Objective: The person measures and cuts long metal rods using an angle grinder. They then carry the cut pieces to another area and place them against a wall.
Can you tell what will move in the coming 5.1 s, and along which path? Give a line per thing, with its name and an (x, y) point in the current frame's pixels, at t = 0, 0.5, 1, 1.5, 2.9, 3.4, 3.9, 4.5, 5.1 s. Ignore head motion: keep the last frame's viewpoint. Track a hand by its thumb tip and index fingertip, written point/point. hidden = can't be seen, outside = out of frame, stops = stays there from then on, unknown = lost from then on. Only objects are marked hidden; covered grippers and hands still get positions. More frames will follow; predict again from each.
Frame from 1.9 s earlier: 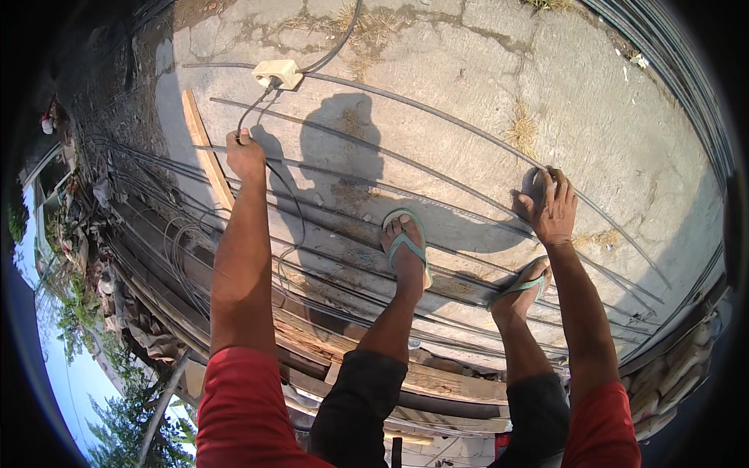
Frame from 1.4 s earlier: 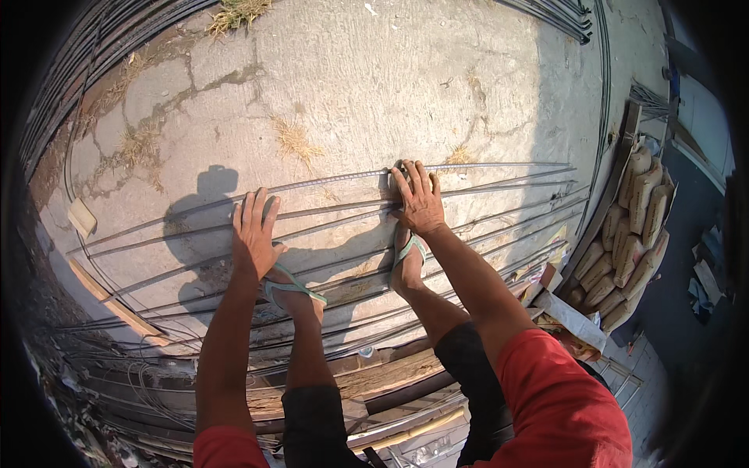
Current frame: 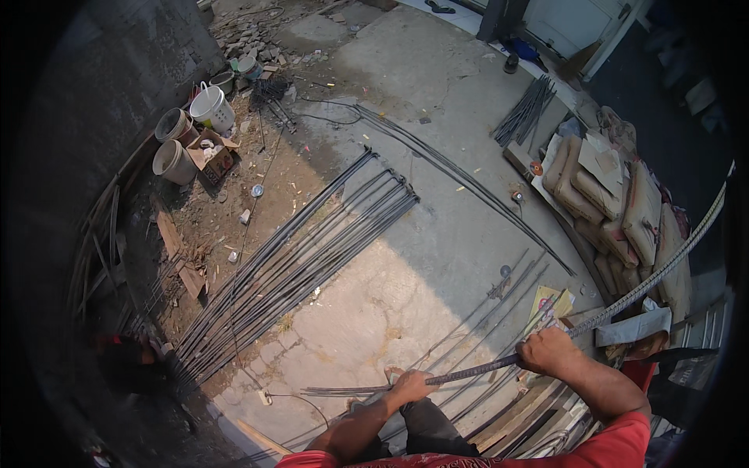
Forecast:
bundle of long steel rebar rods: (491, 365) (633, 231) (565, 176) (481, 179) (453, 154) (466, 73) outside outside outside
left hand: (438, 386)/(431, 383) (539, 264)/(532, 265) (493, 165)/(485, 161) (445, 163)/(446, 159) (464, 161)/(464, 164) (486, 97)/(486, 99) (481, 6)/(482, 8) outside outside
right hand: (525, 354)/(530, 352) (722, 213)/(724, 214) (602, 211)/(605, 210) (509, 217)/(512, 215) (496, 203)/(498, 201) (541, 135)/(539, 134) (556, 5)/(564, 19) outside outside

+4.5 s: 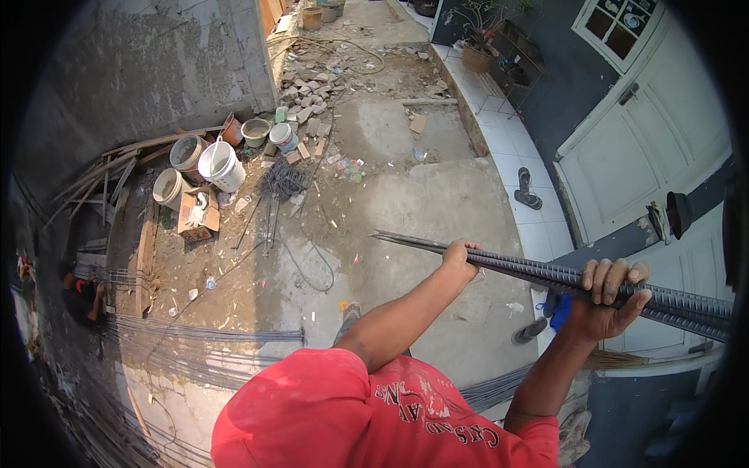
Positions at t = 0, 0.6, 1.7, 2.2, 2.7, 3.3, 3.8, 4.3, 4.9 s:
bundle of long steel rebar rods: (515, 267) (423, 66) (425, 34) (464, 54) (427, 51) (361, 20) (308, 2) (259, 1) (219, 10)
left hand: (467, 240)/(464, 242) (402, 131)/(395, 120) (427, 89)/(424, 87) (447, 122)/(436, 117) (414, 120)/(409, 121) (383, 71)/(379, 78) (345, 32)/(345, 38) (302, 17)/(304, 19) (264, 9)/(264, 8)
right hand: (642, 292)/(632, 280) (401, 56)/(416, 58) (432, 34)/(421, 29) (449, 39)/(460, 47) (418, 24)/(426, 29) (357, 5)/(362, 7) outside outside outside

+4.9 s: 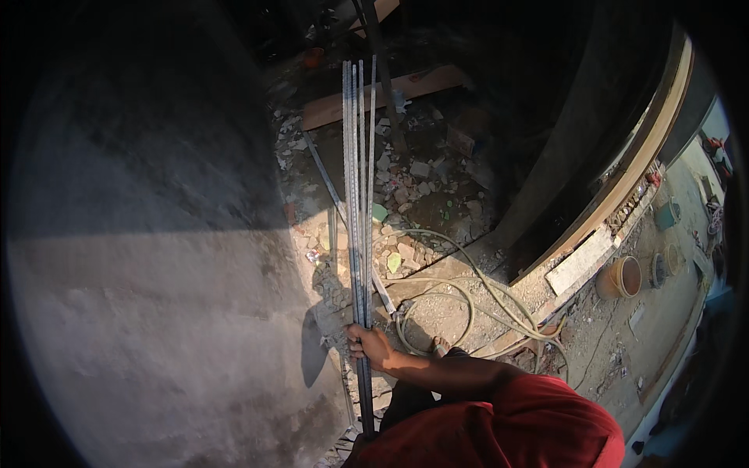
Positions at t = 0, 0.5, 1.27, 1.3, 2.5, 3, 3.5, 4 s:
bundle of long steel rebar rods: (362, 298) (319, 202) (292, 105) (291, 103) (245, 44) (247, 52) (274, 65) (297, 114)
left hand: (377, 436)/(374, 440) (355, 308)/(353, 315) (303, 135)/(302, 139) (302, 131)/(300, 134) (258, 31)/(256, 33) (261, 29)/(258, 29) (268, 61)/(267, 64) (283, 102)/(283, 106)
right hand: (347, 330)/(353, 338) (302, 187)/(312, 195) (278, 62)/(284, 64) (277, 58)/(283, 61) outside outside/(244, 1) (251, 38)/(252, 39) (272, 86)/(273, 88)

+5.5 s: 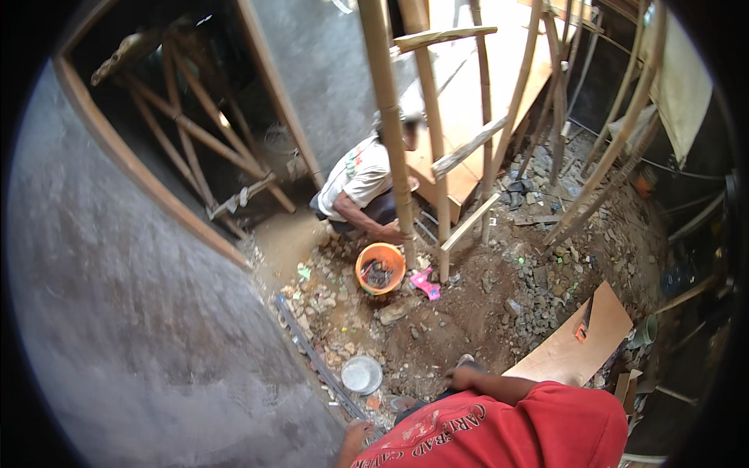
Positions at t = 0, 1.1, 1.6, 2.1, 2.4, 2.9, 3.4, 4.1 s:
left hand: (367, 422)/(371, 423) (519, 412)/(531, 424) (503, 406)/(502, 413) (509, 437)/(509, 459) outside outside outside outside
right hand: (445, 386)/(446, 379) (432, 451)/(429, 452) (472, 463)/(470, 462) outside outside outside outside outside

